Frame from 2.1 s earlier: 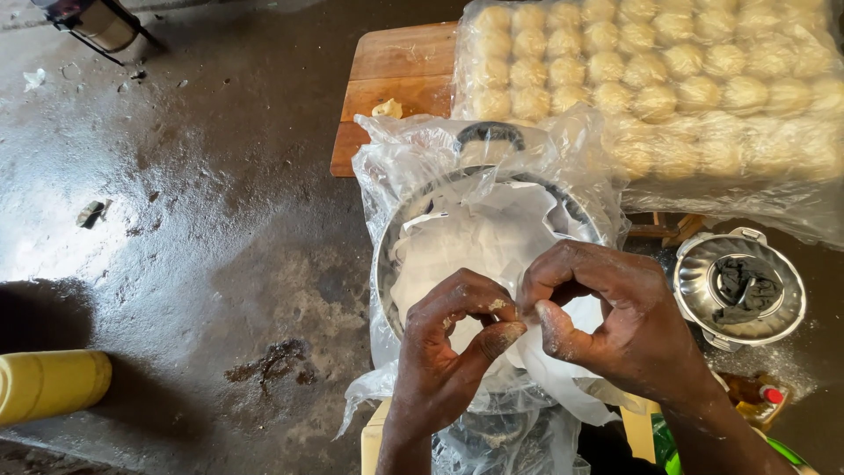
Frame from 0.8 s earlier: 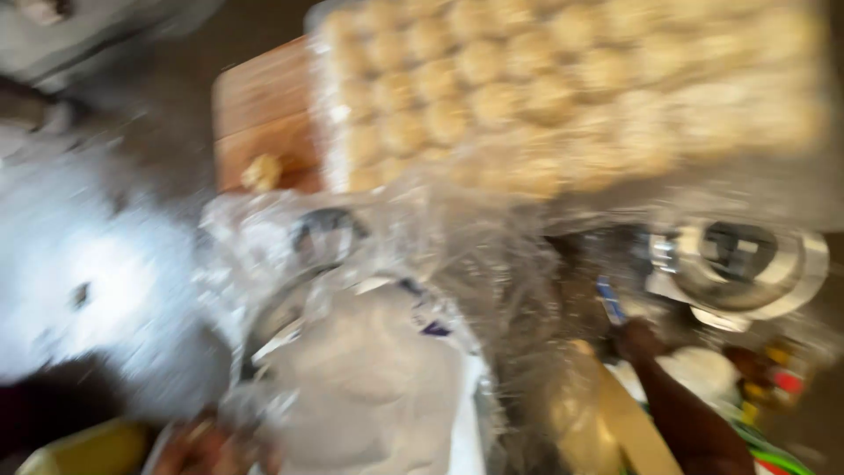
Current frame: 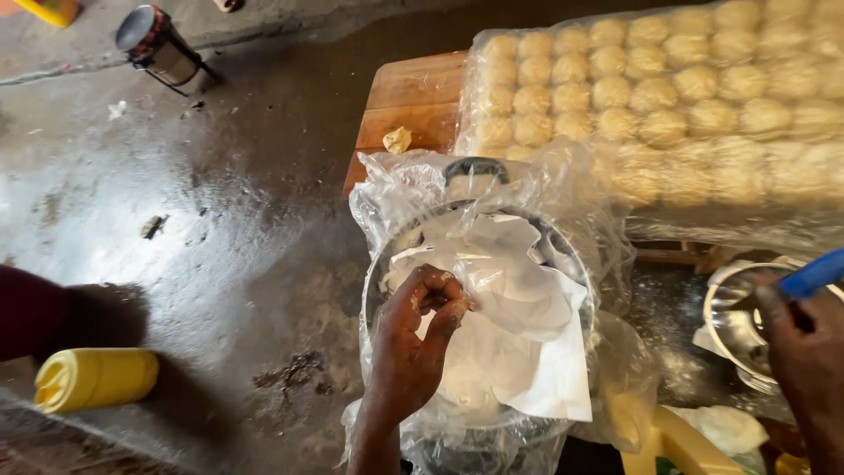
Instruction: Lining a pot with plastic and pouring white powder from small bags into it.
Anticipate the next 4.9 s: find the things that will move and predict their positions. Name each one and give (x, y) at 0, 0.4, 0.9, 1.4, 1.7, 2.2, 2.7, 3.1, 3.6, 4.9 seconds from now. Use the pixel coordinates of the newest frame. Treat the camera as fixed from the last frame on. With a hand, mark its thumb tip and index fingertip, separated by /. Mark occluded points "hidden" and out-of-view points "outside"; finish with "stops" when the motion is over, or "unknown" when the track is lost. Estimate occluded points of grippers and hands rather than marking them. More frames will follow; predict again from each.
blue-handled knife: (815, 274) (733, 340) (639, 402) (606, 326) (549, 351) (454, 302) (487, 240) (501, 263) (509, 237) (556, 212)
small clear plastic bag: (508, 297) (490, 336) (485, 366) (515, 233) (526, 213) (389, 245) (434, 190) (451, 222) (366, 157) (348, 242)
left hand: (460, 298)/(461, 304) (451, 331)/(450, 338) (463, 344)/(459, 349) (468, 314)/(467, 296) (433, 266)/(502, 238) (396, 263)/(397, 241) (441, 283)/(413, 225) (383, 198)/(399, 179) (410, 220)/(424, 208) (340, 230)/(356, 226)
right hand: (764, 293)/(753, 286) (787, 383)/(729, 340) (575, 392)/(548, 370) (579, 335)/(598, 322) (525, 363)/(543, 350) (498, 421)/(500, 313) (496, 337)/(478, 323) (515, 347)/(492, 331) (506, 332)/(488, 302) (532, 285)/(515, 268)

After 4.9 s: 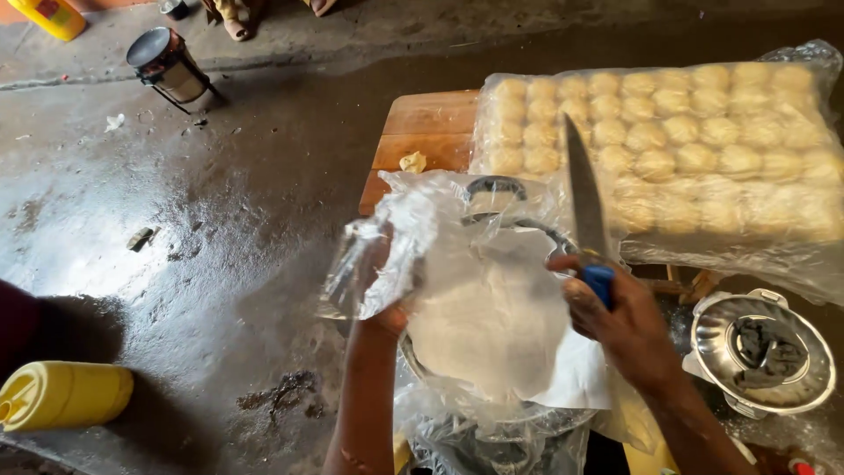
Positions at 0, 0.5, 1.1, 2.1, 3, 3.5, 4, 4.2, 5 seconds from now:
blue-handled knife: (589, 224) (538, 197) (523, 211) (545, 274) (532, 236) (525, 228) (532, 229) (534, 229) (667, 261)
small clear plastic bag: (382, 253) (479, 301) (473, 260) (363, 201) (447, 222) (487, 263) (495, 270) (492, 264) (445, 228)
left hand: (377, 241)/(389, 239) (449, 273)/(432, 231) (470, 258)/(441, 230) (351, 190)/(362, 186) (440, 211)/(444, 196) (472, 222)/(477, 229) (476, 228)/(489, 224) (481, 230)/(496, 230) (400, 213)/(420, 201)
right hand: (570, 287)/(549, 275) (514, 262)/(521, 266) (510, 270)/(525, 288) (575, 306)/(576, 310) (544, 284)/(554, 301) (555, 279)/(536, 286) (547, 278)/(525, 281) (542, 280)/(530, 290) (642, 301)/(630, 298)

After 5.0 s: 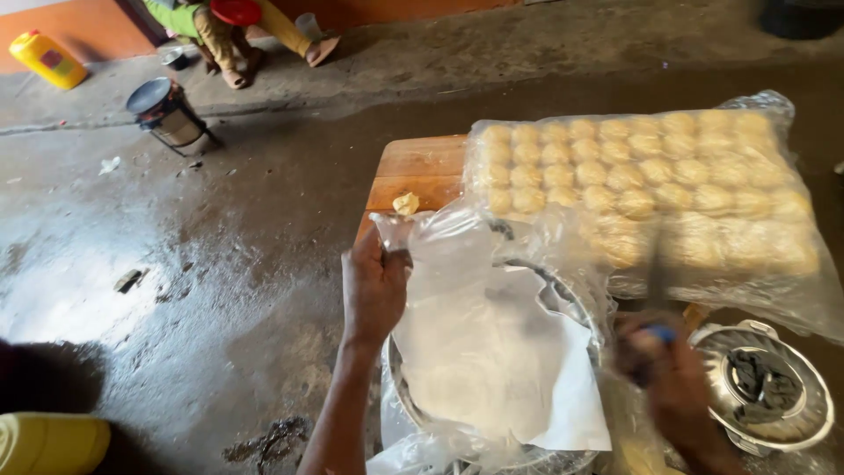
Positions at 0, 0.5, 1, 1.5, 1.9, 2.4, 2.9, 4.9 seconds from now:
blue-handled knife: (657, 293) (589, 291) (561, 318) (560, 317) (565, 305) (583, 300) (553, 265) (733, 260)
small clear plastic bag: (442, 264) (455, 245) (443, 256) (434, 256) (438, 248) (454, 252) (469, 257) (409, 258)
left hand: (398, 249)/(418, 237) (417, 234)/(433, 249) (403, 234)/(430, 248) (383, 238)/(417, 247) (390, 240)/(425, 248) (403, 243)/(433, 253) (429, 250)/(449, 257) (380, 226)/(399, 244)
right hand: (635, 334)/(624, 330) (600, 342)/(591, 349) (582, 367)/(572, 370) (581, 368)/(574, 372) (585, 360)/(578, 362) (599, 348)/(587, 339) (555, 319)/(539, 305) (685, 294)/(668, 297)

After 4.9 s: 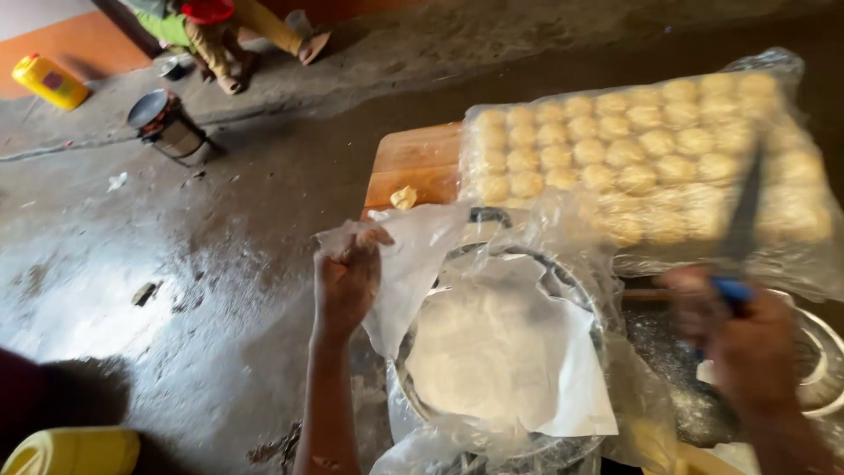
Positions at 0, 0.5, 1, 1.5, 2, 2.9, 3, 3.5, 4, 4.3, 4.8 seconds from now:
blue-handled knife: (738, 244) (565, 198) (609, 208) (627, 218) (645, 271) (569, 284) (570, 277) (565, 276) (564, 274) (567, 271) (818, 231)
small clear plastic bag: (402, 264) (479, 299) (519, 285) (546, 345) (524, 302) (529, 270) (534, 270) (534, 279) (527, 290) (554, 295) (369, 251)
left hand: (371, 234)/(391, 250) (430, 247)/(446, 268) (499, 263)/(476, 237) (543, 291)/(534, 287) (503, 260)/(503, 266) (512, 251)/(506, 213) (509, 234)/(515, 233) (507, 233)/(522, 245) (517, 240)/(520, 268) (543, 246)/(553, 263) (316, 213)/(331, 226)
right hand: (690, 282)/(673, 286) (528, 285)/(521, 243) (534, 271)/(551, 269) (549, 288)/(566, 287) (655, 332)/(630, 330) (585, 327)/(571, 328) (588, 325)/(562, 314) (584, 324)/(566, 305) (570, 308)/(565, 319) (554, 300)/(547, 293) (757, 266)/(735, 269)

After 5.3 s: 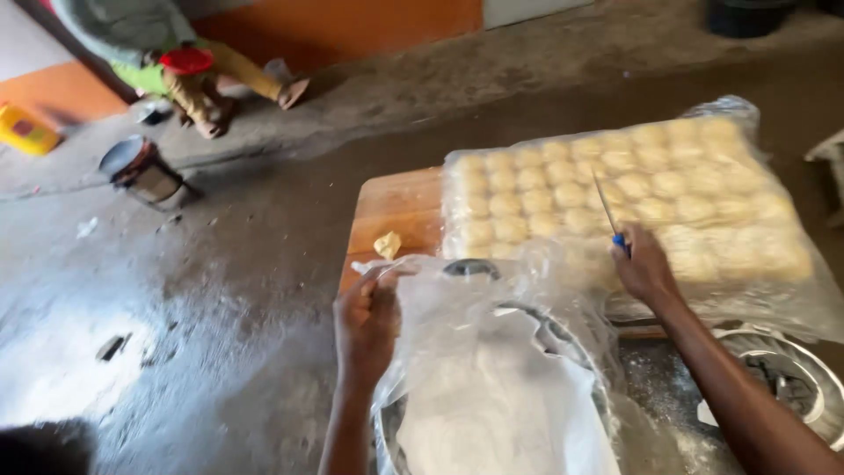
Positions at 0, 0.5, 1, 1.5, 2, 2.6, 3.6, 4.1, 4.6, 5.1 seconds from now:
blue-handled knife: (611, 220) (592, 230) stops
small clear plastic bag: (442, 310) (470, 312) (494, 389) (486, 361) (486, 364) (490, 337) (473, 346) (487, 356) (485, 370) (516, 399)
left hand: (391, 267)/(409, 266) (420, 245)/(428, 241) (464, 308)/(476, 306) (380, 328)/(361, 310) (444, 284)/(446, 278) (396, 268)/(432, 285) (375, 291)/(356, 260) (421, 321)/(407, 284) (392, 399)/(390, 390) (366, 405)/(374, 394)
right hand: (609, 240)/(620, 217) (480, 298)/(474, 288) (482, 318)/(494, 310) (601, 264)/(596, 254) (512, 310)/(514, 288) (557, 248)/(549, 251) (536, 285)/(556, 208) (540, 270)/(539, 263) (618, 360)/(612, 361) (650, 315)/(649, 324)

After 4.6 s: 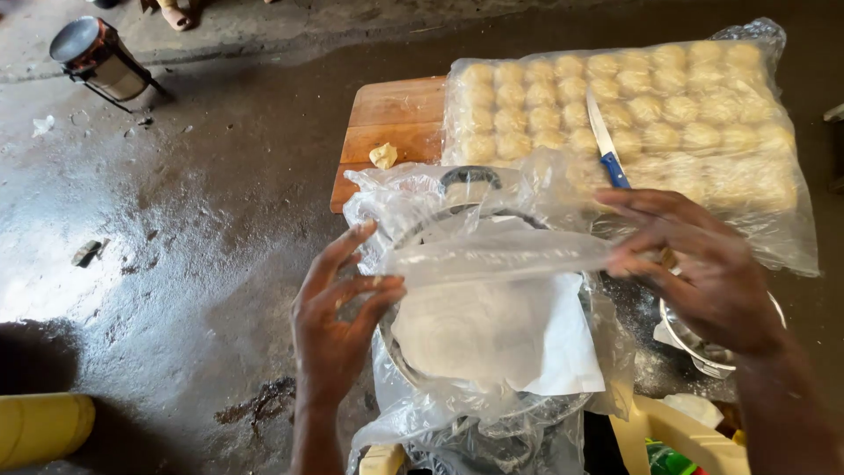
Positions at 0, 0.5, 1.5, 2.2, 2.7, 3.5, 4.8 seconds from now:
small clear plastic bag: (494, 264) (530, 285) (487, 295) (490, 308) (477, 303) (472, 312) (470, 313)
left hand: (401, 286)/(399, 280) (382, 282)/(387, 277) (494, 353)/(498, 292) (456, 337)/(471, 290) (465, 316)/(458, 255) (465, 294)/(461, 278) (374, 322)/(373, 305)
right hand: (623, 259)/(616, 262) (670, 210)/(666, 221) (524, 232)/(526, 218) (519, 312)/(518, 303) (521, 374)/(484, 337) (487, 350)/(462, 310) (596, 285)/(583, 282)

